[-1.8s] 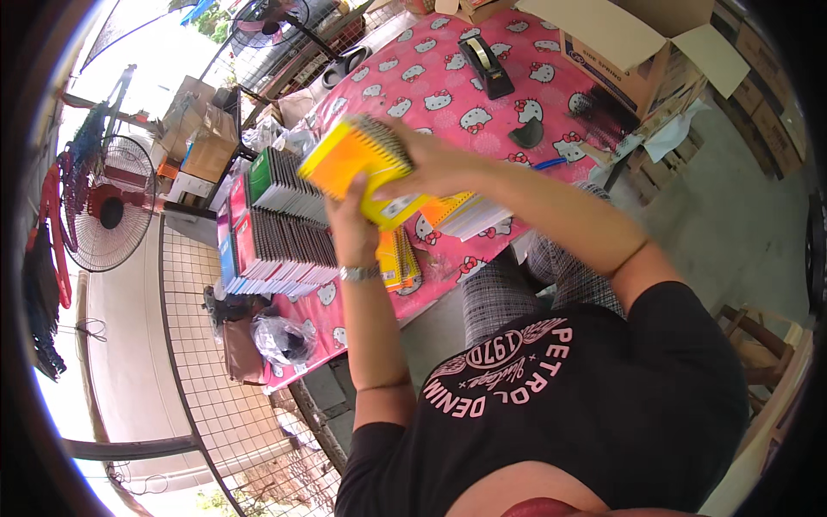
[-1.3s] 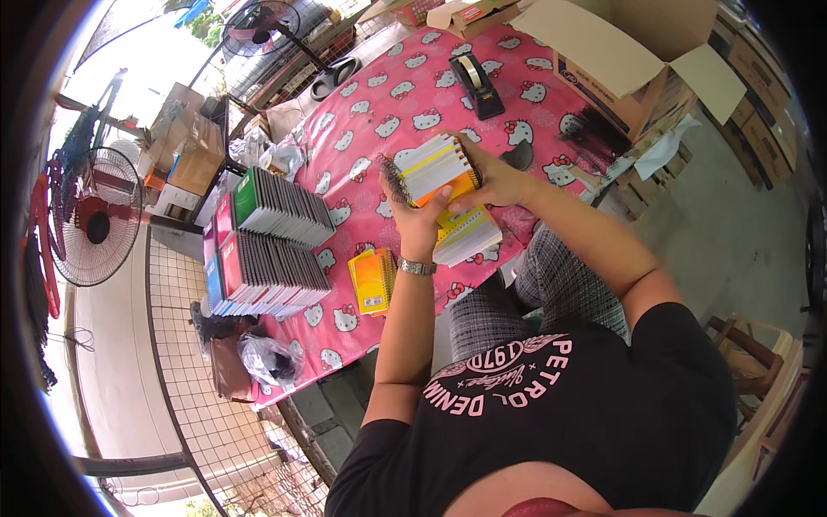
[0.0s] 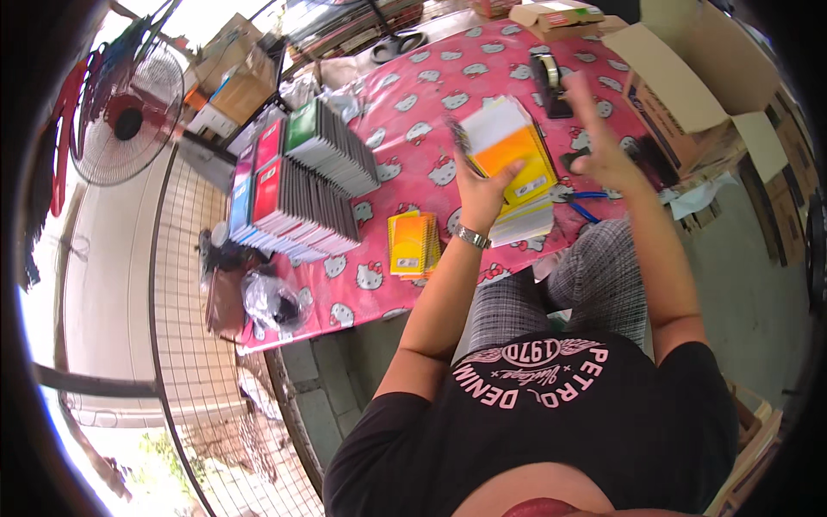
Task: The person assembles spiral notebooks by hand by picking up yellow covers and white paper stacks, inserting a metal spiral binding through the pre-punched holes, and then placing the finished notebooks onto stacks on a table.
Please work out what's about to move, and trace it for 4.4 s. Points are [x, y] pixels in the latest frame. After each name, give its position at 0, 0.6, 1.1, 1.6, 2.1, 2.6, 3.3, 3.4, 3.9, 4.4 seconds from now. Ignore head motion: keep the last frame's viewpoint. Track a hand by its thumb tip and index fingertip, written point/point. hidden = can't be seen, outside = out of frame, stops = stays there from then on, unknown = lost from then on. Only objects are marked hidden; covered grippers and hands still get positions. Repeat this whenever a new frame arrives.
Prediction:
stack of yellow spiral notebooks: [504, 150] [348, 283] [359, 291] stops
stack of yellow spiral notebooks: [412, 244] [412, 244] [436, 234] [403, 249] [503, 142] [509, 149] [326, 281] [328, 279] [333, 283] [347, 282]
left hand: [513, 165]/[474, 140] [340, 274]/[348, 279] [366, 235]/[356, 234] [395, 244]/[392, 234] [492, 152]/[462, 120] [515, 164]/[492, 142] [314, 270]/[318, 270] [316, 269]/[320, 270] [322, 274]/[322, 281] [324, 253]/[312, 246]
right hand: [571, 172]/[574, 80] [446, 283]/[430, 247] [445, 241]/[453, 234] [411, 250]/[417, 238] [504, 168]/[505, 114] [515, 188]/[512, 138] [577, 156]/[575, 118] [589, 153]/[588, 118] [622, 149]/[622, 133] [631, 171]/[634, 166]

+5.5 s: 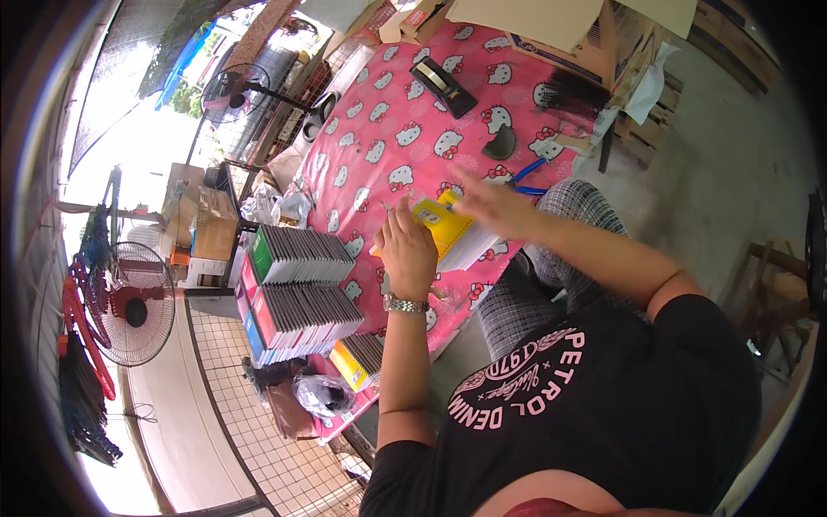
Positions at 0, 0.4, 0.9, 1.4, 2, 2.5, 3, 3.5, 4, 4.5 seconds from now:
yellow notebook: [433, 229] [441, 224] [446, 222] [445, 219] [445, 217] [440, 222] [440, 218] [438, 208] [426, 191] [427, 188]
dark rounded rubber pad: [500, 143] [500, 143] [500, 143] [500, 143] [449, 155] [454, 180] [430, 181] [480, 140] [511, 143] [511, 143]
blue-handled pliers: [522, 181] [522, 181] [522, 181] [522, 181] [522, 181] [522, 181] [522, 181] [522, 181] [524, 188] [436, 229]
left hand: [419, 225]/[409, 199] [437, 219]/[431, 203] [438, 212]/[431, 202] [443, 213]/[433, 202] [444, 220]/[425, 214] [426, 222]/[408, 216] [424, 223]/[407, 216] [414, 216]/[402, 211] [393, 216]/[400, 218] [403, 222]/[407, 222]
right hand: [458, 208]/[448, 186] [451, 199]/[436, 189] [455, 201]/[442, 198] [449, 208]/[432, 185] [458, 161]/[441, 159] [455, 179]/[424, 182] [440, 191]/[420, 192] [483, 167]/[476, 145] [543, 202]/[522, 177] [462, 245]/[436, 207]

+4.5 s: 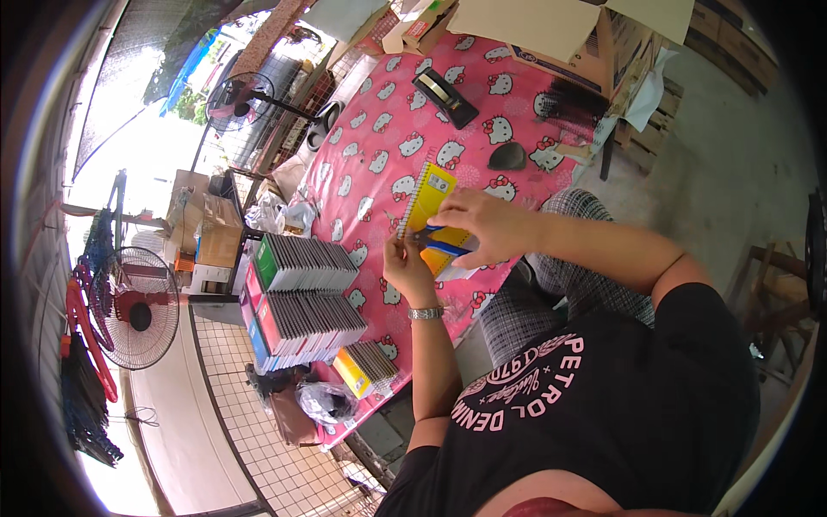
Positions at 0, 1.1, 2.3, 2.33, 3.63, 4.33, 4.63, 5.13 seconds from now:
yellow notebook: [428, 200] [406, 284] stops
yellow notebook: [442, 253] [442, 253] [448, 225] [449, 225] [447, 230] [441, 227] [440, 221] [426, 208]
dark rounded rubber pad: [507, 156] [507, 156] [507, 156] [507, 156] [456, 191] [433, 184] [472, 150] [506, 145]
blue-handled pliers: [437, 240] [540, 176] [540, 176] [540, 176] [540, 176] [540, 176] [540, 176] [528, 188]
left hand: [405, 233]/[409, 233] [437, 250]/[416, 243] [445, 223]/[435, 210] [446, 223]/[436, 210] [441, 228]/[427, 218] [421, 234]/[409, 224] [415, 231]/[407, 225] [401, 228]/[402, 227]
right hand: [462, 256]/[436, 219] [559, 130]/[560, 123] [457, 216]/[448, 204] [455, 216]/[444, 203] [460, 203]/[444, 201] [433, 201]/[417, 206] [472, 175]/[474, 147] [545, 197]/[525, 175]

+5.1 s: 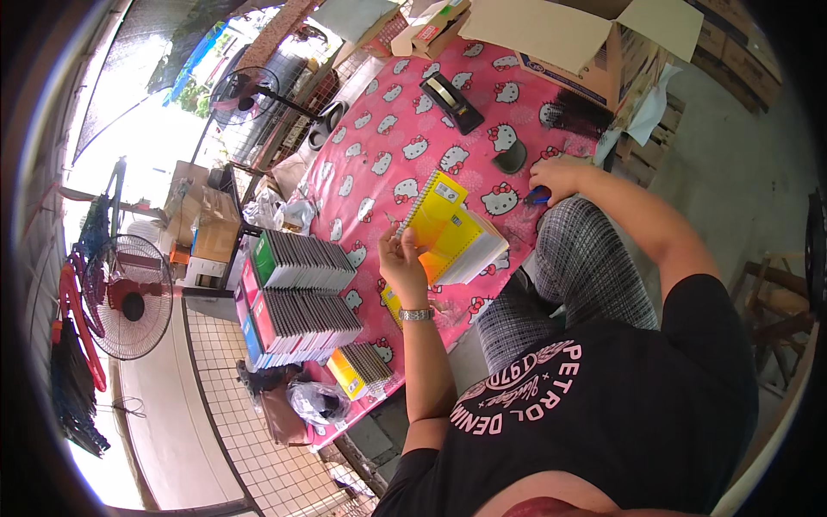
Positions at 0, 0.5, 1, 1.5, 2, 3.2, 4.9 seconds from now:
yellow notebook: [432, 211] [437, 207] [358, 275] [372, 282] [390, 293] stops
dark rounded rubber pad: [510, 158] [510, 158] [510, 158] [510, 158] [510, 158] [510, 158] [437, 171]
blue-handled pliers: [538, 195] [433, 245] [501, 173] [539, 191] stops
left hand: [404, 230]/[404, 228] [413, 242]/[412, 235] [346, 276]/[343, 271] [424, 244]/[417, 236] [431, 234]/[430, 222] [440, 227]/[432, 219] [438, 232]/[423, 227]
right hand: [547, 206]/[528, 183] [451, 260]/[434, 229] [507, 197]/[487, 173] [579, 126]/[577, 125] [489, 172]/[472, 166] [452, 208]/[440, 207] [448, 181]/[443, 176]

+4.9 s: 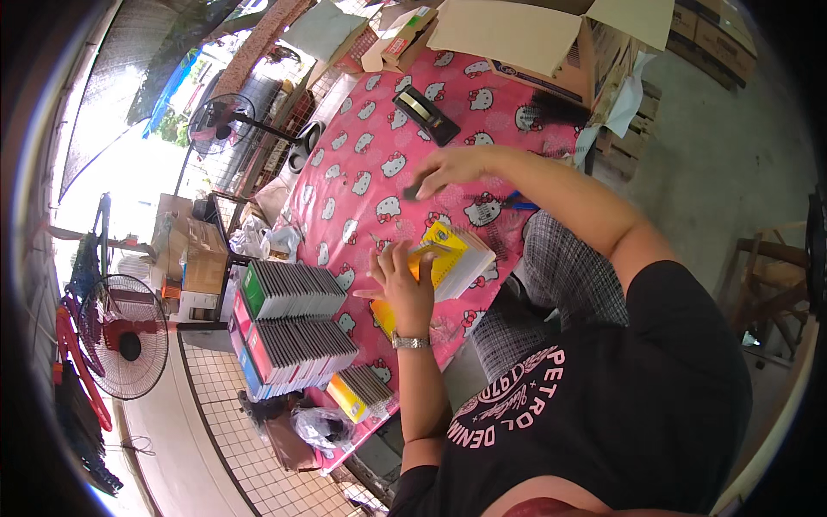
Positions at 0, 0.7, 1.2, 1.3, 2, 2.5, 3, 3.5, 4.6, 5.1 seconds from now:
yellow notebook: [433, 251] [425, 255] [426, 249] [426, 251] [404, 247] [354, 271] [377, 337] stops
yellow notebook: hidden hidden hidden hidden [427, 275] [427, 275] [427, 275] [430, 264] [440, 256] [429, 253]
dark rounded rubber pad: [417, 189] [415, 217] [400, 234] [392, 232] [494, 166] [494, 166] [494, 166] [494, 166] [494, 166] [481, 162]
left hand: [423, 250]/[408, 247] [410, 261]/[392, 254] [405, 261]/[391, 251] [404, 260]/[390, 251] [394, 257]/[391, 250] [380, 277]/[369, 266] [391, 343]/[384, 344] [452, 272]/[446, 256] [429, 242]/[419, 234] [434, 246]/[427, 240]
right hand: [429, 197]/[425, 191] [421, 221]/[409, 232] [413, 238]/[404, 233] [400, 231]/[390, 233] [415, 220]/[410, 205] [386, 277]/[388, 267] [473, 187]/[474, 185] [482, 181]/[475, 172] [445, 220]/[431, 223] [476, 173]/[485, 149]

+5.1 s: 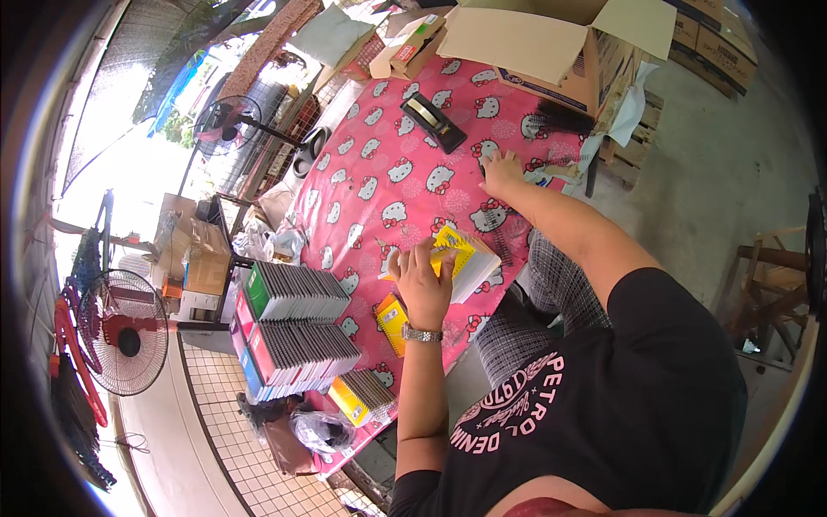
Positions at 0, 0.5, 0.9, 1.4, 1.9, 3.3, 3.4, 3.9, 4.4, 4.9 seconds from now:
yellow notebook: [441, 252] [443, 261] [431, 261] [433, 257] [429, 263] [374, 262] [365, 268] [391, 329] stops
dark rounded rubber pad: [487, 168] [445, 222] [432, 220] [421, 232] [441, 184] [501, 172] stops
left hand: [442, 248]/[435, 243] [442, 254]/[424, 247] [415, 264]/[402, 257] [414, 264]/[403, 255] [411, 263]/[401, 254] [383, 285]/[374, 276] [373, 294]/[365, 284] [380, 291]/[374, 285] [453, 274]/[452, 260] [432, 248]/[427, 238]
right hand: [483, 178]/[492, 155] [454, 230]/[427, 233] [444, 226]/[418, 228] [433, 232]/[411, 232] [453, 203]/[448, 189] [385, 282]/[393, 278] [384, 284]/[392, 281] [488, 219]/[489, 204] [476, 203]/[467, 202] [454, 230]/[442, 225]

